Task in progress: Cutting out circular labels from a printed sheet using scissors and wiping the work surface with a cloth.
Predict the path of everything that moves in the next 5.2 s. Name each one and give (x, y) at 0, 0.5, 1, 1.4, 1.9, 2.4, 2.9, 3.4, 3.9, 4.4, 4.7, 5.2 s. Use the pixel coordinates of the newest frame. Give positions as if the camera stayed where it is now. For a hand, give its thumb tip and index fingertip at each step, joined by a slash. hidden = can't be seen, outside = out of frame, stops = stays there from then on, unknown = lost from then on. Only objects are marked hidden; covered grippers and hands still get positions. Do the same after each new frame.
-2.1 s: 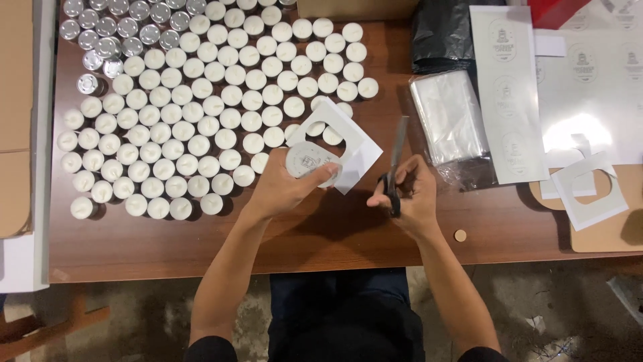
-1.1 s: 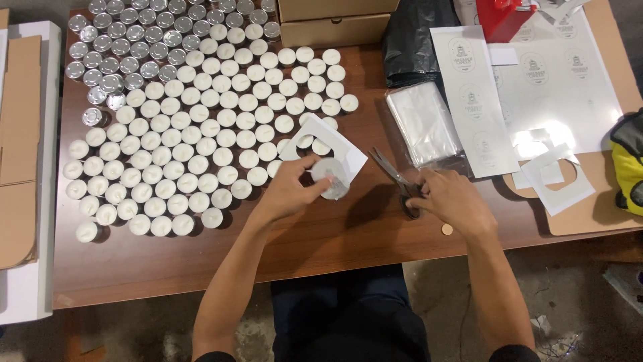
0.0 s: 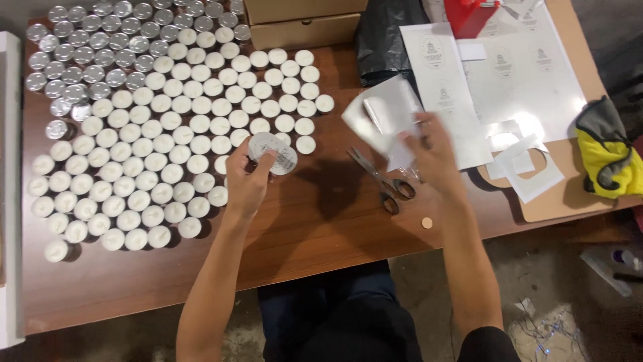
oval printed label: (272, 154) (271, 153) (272, 154) (300, 172) (299, 187) (289, 181) stops
white paper scrap with oval hole: (384, 119) (536, 94) (503, 115) stops
yellow and grey cloth: (609, 149) (609, 149) (609, 149) (609, 149) (609, 149) (609, 149) (609, 149) (609, 149) (625, 146) (612, 134) outside (407, 253)
left hand: (274, 149)/(276, 152) (272, 151)/(275, 154) (274, 151)/(277, 151) (296, 170)/(306, 175) (256, 151)/(262, 147) (250, 162)/(257, 153) (250, 166)/(258, 157) (257, 168)/(264, 157) (262, 169)/(267, 160) (271, 169)/(277, 161) (270, 167)/(276, 158) (363, 236)/(346, 202)
right hand: (404, 138)/(412, 121) (557, 110)/(564, 99) (525, 119)/(544, 110) (341, 173)/(339, 154) (314, 192)/(313, 179) (361, 168)/(352, 166) (421, 135)/(418, 121) (454, 132)/(464, 121) (597, 161)/(638, 155) (601, 159)/(620, 155) outside (429, 203)/(432, 203)

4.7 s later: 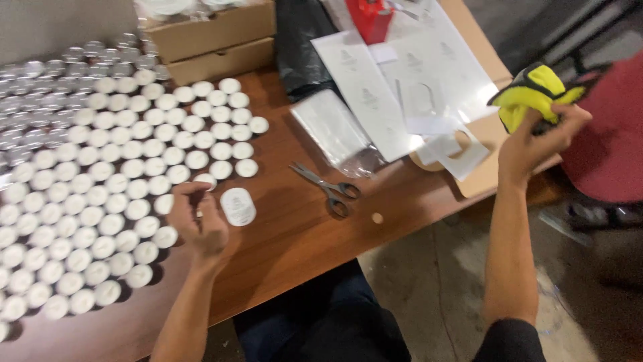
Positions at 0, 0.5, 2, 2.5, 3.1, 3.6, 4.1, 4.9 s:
yellow and grey cloth: (537, 98) (292, 231) (325, 217) (318, 219) (309, 231) (304, 237) (310, 235) (315, 238)
white tealight candle: (246, 168) (246, 168) (246, 168) (268, 188) (274, 219) (267, 224) (274, 225) (256, 186)
left hand: (206, 198)/(210, 187) (303, 245)/(279, 216) (256, 179)/(229, 173) (279, 201)/(262, 184) (279, 228)/(268, 211) (273, 232)/(258, 215) (280, 233)/(265, 216) (261, 191)/(240, 177)
right hand: (544, 102)/(552, 115) (354, 201)/(354, 200) (344, 250)/(325, 210) (348, 247)/(339, 217) (337, 245)/(332, 221) (331, 243)/(330, 224) (331, 245)/(332, 231) (330, 236)/(335, 229)

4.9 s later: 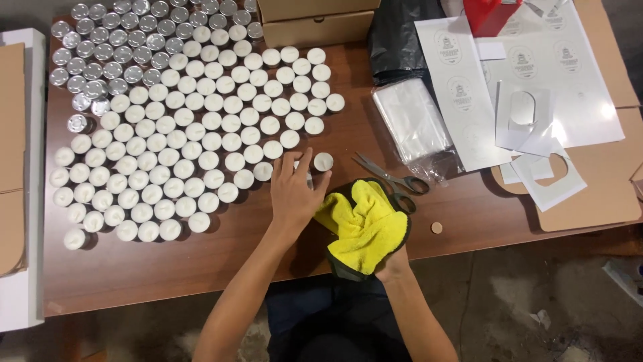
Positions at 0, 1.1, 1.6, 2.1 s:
black-handled scissors: (391, 181) (392, 186) (449, 213) (480, 218)
yellow and grey cloth: (364, 228) (347, 226) stops
left hand: (328, 170)/(311, 151) (319, 224)/(316, 219) stops
right hand: (379, 230)/(385, 224) (398, 208)/(414, 184) (447, 229)/(471, 203) (480, 232)/(498, 220)

